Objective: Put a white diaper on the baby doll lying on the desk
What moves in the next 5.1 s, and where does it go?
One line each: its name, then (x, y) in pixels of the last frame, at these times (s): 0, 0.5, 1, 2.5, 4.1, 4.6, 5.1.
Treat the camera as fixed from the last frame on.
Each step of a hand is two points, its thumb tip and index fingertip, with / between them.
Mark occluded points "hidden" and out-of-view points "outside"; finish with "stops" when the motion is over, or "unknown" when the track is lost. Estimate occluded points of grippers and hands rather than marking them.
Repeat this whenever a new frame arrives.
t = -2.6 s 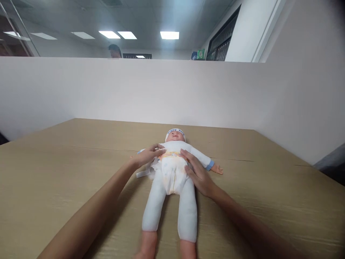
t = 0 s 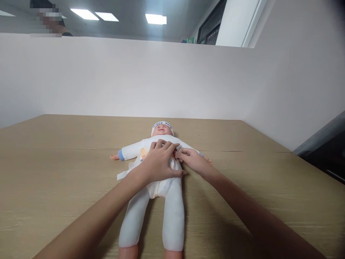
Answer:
white diaper with orange print: (160, 181) (160, 181) (160, 181) (158, 174) (159, 176) (161, 179) (155, 181)
left hand: (185, 174)/(181, 151) (185, 174)/(181, 150) (185, 172)/(181, 150) (137, 163)/(141, 159) (131, 171)/(123, 173) (127, 164)/(123, 172) unknown

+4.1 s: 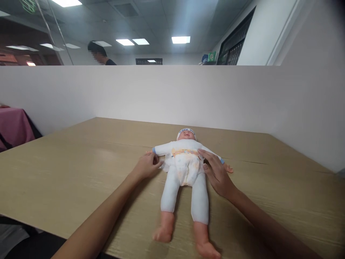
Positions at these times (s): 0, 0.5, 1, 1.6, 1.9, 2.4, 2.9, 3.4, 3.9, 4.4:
left hand: (163, 161)/(157, 162) (162, 155)/(157, 161) unknown

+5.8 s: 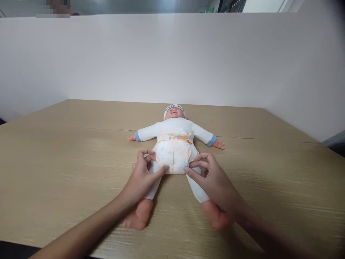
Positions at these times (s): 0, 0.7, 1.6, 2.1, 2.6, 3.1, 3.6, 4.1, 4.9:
left hand: (167, 166)/(154, 155) (168, 161)/(169, 159) (160, 154)/(160, 162) (161, 153)/(161, 161) (159, 153)/(160, 161) (159, 153)/(158, 162) (159, 154)/(157, 163) (160, 153)/(155, 152) (159, 155)/(155, 149)
right hand: (185, 166)/(195, 163) (181, 168)/(182, 168) (183, 163)/(193, 172) (183, 164)/(193, 172) (183, 163)/(185, 165) (183, 163)/(186, 166) (185, 165)/(192, 172) (185, 164)/(195, 171) (187, 161)/(194, 152)

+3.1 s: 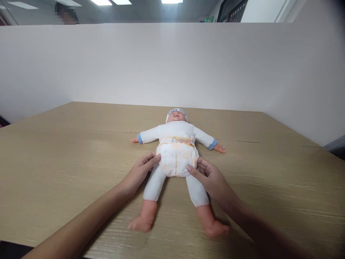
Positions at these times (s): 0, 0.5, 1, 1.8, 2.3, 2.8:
left hand: (163, 155)/(161, 164) (162, 156)/(160, 164) (163, 155)/(158, 154) (162, 157)/(158, 151) (147, 142)/(146, 141) (154, 140)/(148, 138)
right hand: (186, 165)/(189, 169) (187, 167)/(195, 174) (187, 166)/(198, 173) (190, 163)/(197, 155) (208, 144)/(208, 141) (198, 140)/(198, 137)

